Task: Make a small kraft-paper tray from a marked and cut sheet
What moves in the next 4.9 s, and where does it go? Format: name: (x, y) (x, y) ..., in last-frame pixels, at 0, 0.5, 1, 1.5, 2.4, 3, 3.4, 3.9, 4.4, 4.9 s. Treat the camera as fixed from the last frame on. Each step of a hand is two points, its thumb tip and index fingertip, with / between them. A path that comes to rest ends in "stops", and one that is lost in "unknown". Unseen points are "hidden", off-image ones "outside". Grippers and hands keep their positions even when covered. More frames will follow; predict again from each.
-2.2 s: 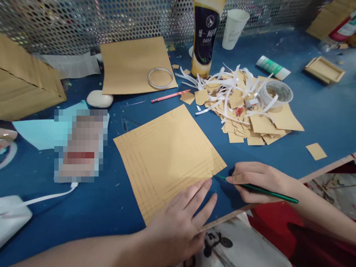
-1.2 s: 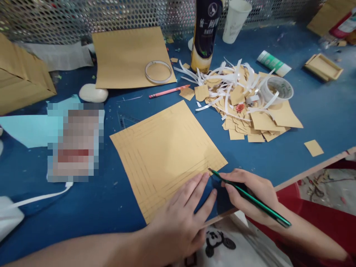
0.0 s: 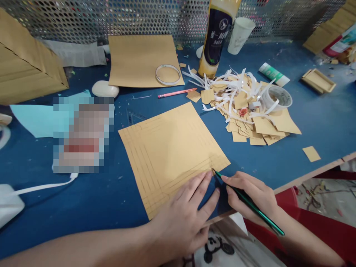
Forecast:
green craft knife: (248, 201) (249, 204) (264, 150) (225, 141) (225, 140) (226, 138) (227, 135) (224, 137) (225, 137) (228, 137)
left hand: (209, 223)/(219, 191) (209, 223)/(219, 191) (210, 224)/(219, 192) (208, 221)/(219, 190) (209, 222)/(218, 189) (208, 224)/(219, 190) (208, 223)/(218, 190) (206, 209)/(218, 189) (199, 203)/(218, 190) (208, 192)/(216, 179)
right hand: (230, 188)/(222, 181) (233, 187)/(222, 183) (233, 152)/(237, 156) (209, 146)/(223, 148) (210, 146)/(222, 149) (210, 143)/(223, 146) (211, 140)/(224, 143) (212, 141)/(224, 143) (211, 140)/(224, 143) (211, 134)/(220, 141)

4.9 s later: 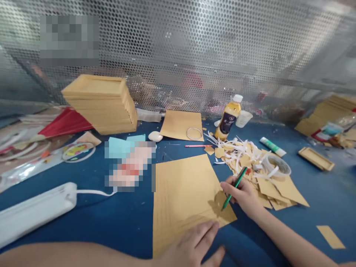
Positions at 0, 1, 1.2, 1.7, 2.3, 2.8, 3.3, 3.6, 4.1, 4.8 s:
marked kraft-paper sheet: (186, 199) (189, 191) (188, 190) stops
green craft knife: (234, 188) (251, 199) (253, 206) (258, 223) (253, 229) (252, 234) (252, 241) (253, 243) (258, 241) (248, 199)
left hand: (213, 254)/(223, 235) outside/(221, 226) outside/(219, 225) outside/(220, 225) outside/(219, 220) outside/(218, 221) outside/(218, 221) outside/(218, 221) stops
right hand: (220, 182)/(228, 191) (228, 194)/(241, 199) (237, 192)/(237, 204) (230, 210)/(239, 215) (228, 211)/(231, 217) (227, 214)/(230, 220) (228, 218)/(234, 231) (228, 218)/(236, 232) (231, 215)/(237, 222) (225, 196)/(234, 200)

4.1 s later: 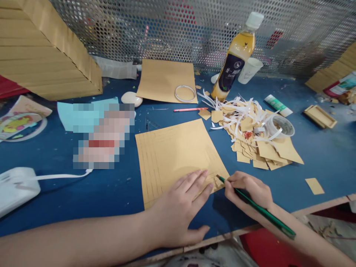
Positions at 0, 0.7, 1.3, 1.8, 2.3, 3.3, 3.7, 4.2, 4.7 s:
green craft knife: (255, 205) (249, 167) (246, 168) (247, 164) (248, 163) (253, 160) (255, 160) stops
right hand: (228, 182)/(234, 188) (223, 164)/(232, 168) (221, 165)/(233, 170) (223, 163)/(234, 170) (225, 162)/(235, 169) (231, 159)/(241, 165) (234, 159)/(244, 164) (235, 158)/(247, 165) (235, 160)/(246, 166)

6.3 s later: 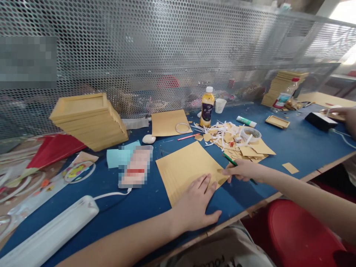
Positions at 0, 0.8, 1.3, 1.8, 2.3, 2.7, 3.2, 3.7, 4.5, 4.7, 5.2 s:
marked kraft-paper sheet: (190, 171) (188, 171) (188, 172) (188, 171) (188, 173) (192, 161) (190, 167) (189, 168) (187, 167) stops
green craft knife: (239, 168) (242, 155) (224, 141) (213, 137) (196, 140) (216, 130) (226, 161) (241, 157) (234, 169) (237, 175) (237, 176)
small kraft-paper corner offcut: (222, 177) (229, 163) (227, 144) hidden hidden hidden hidden hidden (221, 147) stops
left hand: (221, 216)/(218, 185) (221, 215)/(218, 184) (220, 214)/(221, 187) (220, 215)/(221, 187) (220, 215)/(219, 186) (222, 220)/(232, 201) (216, 205)/(216, 183) (214, 199)/(213, 180) (211, 186)/(210, 171) stops
right hand: (222, 174)/(229, 178) (229, 162)/(237, 166) (216, 144)/(219, 149) (207, 144)/(209, 147) (192, 144)/(190, 143) (206, 135)/(208, 135) (218, 167)/(221, 165) (233, 149)/(225, 158) (219, 168)/(221, 167) (222, 172)/(222, 171) (221, 173)/(221, 172)

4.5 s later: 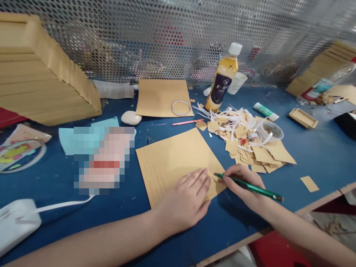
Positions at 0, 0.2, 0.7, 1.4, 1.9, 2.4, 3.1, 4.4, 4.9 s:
green craft knife: (248, 186) (250, 193) (249, 194) (247, 206) hidden hidden (260, 228) (245, 163) (241, 162)
right hand: (226, 178)/(228, 177) (227, 183)/(228, 182) (226, 184)/(226, 182) (227, 189)/(228, 194) unknown

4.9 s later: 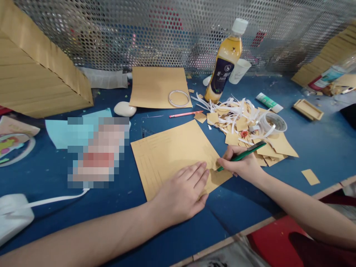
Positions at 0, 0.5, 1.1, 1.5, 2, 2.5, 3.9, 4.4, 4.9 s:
green craft knife: (241, 156) (239, 156) (239, 155) (241, 154) (241, 154) (241, 148) (238, 148) stops
right hand: (216, 161)/(231, 163) (215, 160)/(231, 163) (218, 158)/(231, 163) (222, 158)/(232, 162) (222, 158)/(233, 162) (220, 155)/(233, 157) (217, 156)/(228, 157) stops

